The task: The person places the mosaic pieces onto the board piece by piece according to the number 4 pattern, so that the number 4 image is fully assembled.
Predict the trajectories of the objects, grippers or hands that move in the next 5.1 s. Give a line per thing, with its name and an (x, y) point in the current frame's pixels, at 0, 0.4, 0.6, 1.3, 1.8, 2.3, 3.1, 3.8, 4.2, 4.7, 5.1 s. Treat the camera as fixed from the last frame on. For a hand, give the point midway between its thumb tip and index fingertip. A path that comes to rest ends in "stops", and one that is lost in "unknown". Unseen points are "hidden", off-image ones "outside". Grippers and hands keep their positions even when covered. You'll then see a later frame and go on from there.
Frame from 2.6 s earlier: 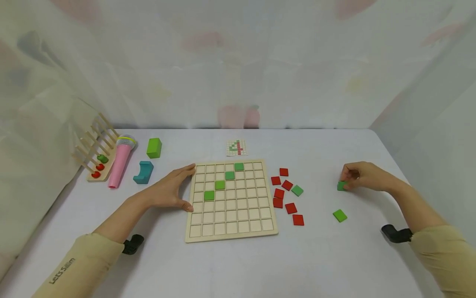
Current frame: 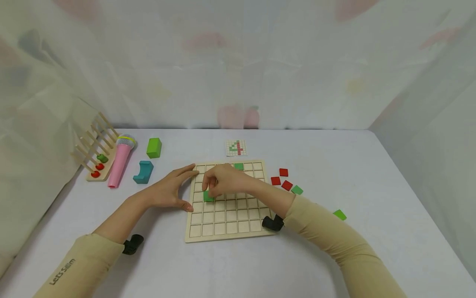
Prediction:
green square tile: (208, 196) (208, 203) stops
right hand: (201, 195) (201, 202) (201, 203) (201, 205) (201, 204) (232, 177) (300, 180) (327, 201) (336, 213) stops

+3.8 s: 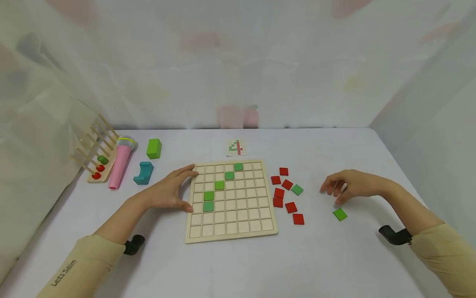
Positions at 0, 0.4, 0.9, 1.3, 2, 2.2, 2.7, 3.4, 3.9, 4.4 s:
lime green square tile: (340, 214) (340, 214) (340, 214) (338, 211) (330, 202) (322, 197) (290, 186) (243, 186) (225, 196) (220, 202)
right hand: (326, 200) (335, 212) (335, 215) (334, 214) (327, 202) (319, 197) (284, 186) (236, 187) (218, 194) (213, 200)

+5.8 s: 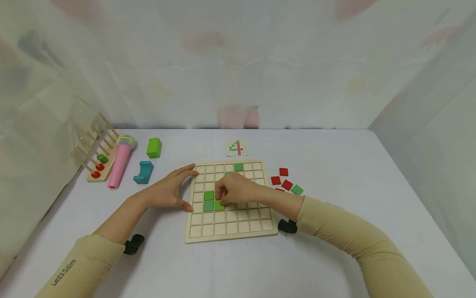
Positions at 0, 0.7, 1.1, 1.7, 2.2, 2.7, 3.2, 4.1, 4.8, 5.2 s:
green square tile: (297, 190) (297, 190) (297, 190) (297, 190) (297, 190) (297, 190) (297, 190) (298, 185) (286, 171) (268, 176)
right hand: (213, 204) (247, 178) (274, 175) (294, 181) (295, 188) (294, 190) (294, 191) (297, 185) (282, 170) (262, 175)

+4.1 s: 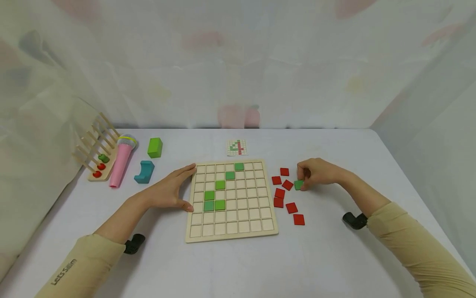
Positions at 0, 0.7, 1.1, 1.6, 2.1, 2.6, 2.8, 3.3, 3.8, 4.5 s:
green square tile: (299, 185) (287, 171) (268, 176) (246, 185) (232, 195) (231, 204) stops
right hand: (297, 185) (282, 170) (263, 175) (240, 185) (224, 193) (224, 202) (225, 202) (224, 202) (225, 202) (248, 172)

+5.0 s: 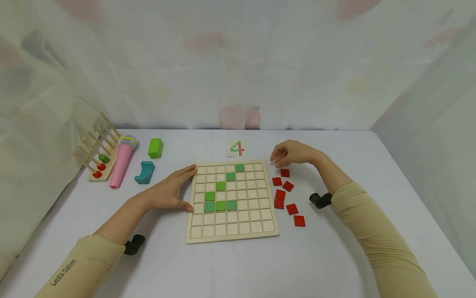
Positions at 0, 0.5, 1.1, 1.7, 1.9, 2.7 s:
right hand: (270, 164) (280, 167) (281, 171) stops

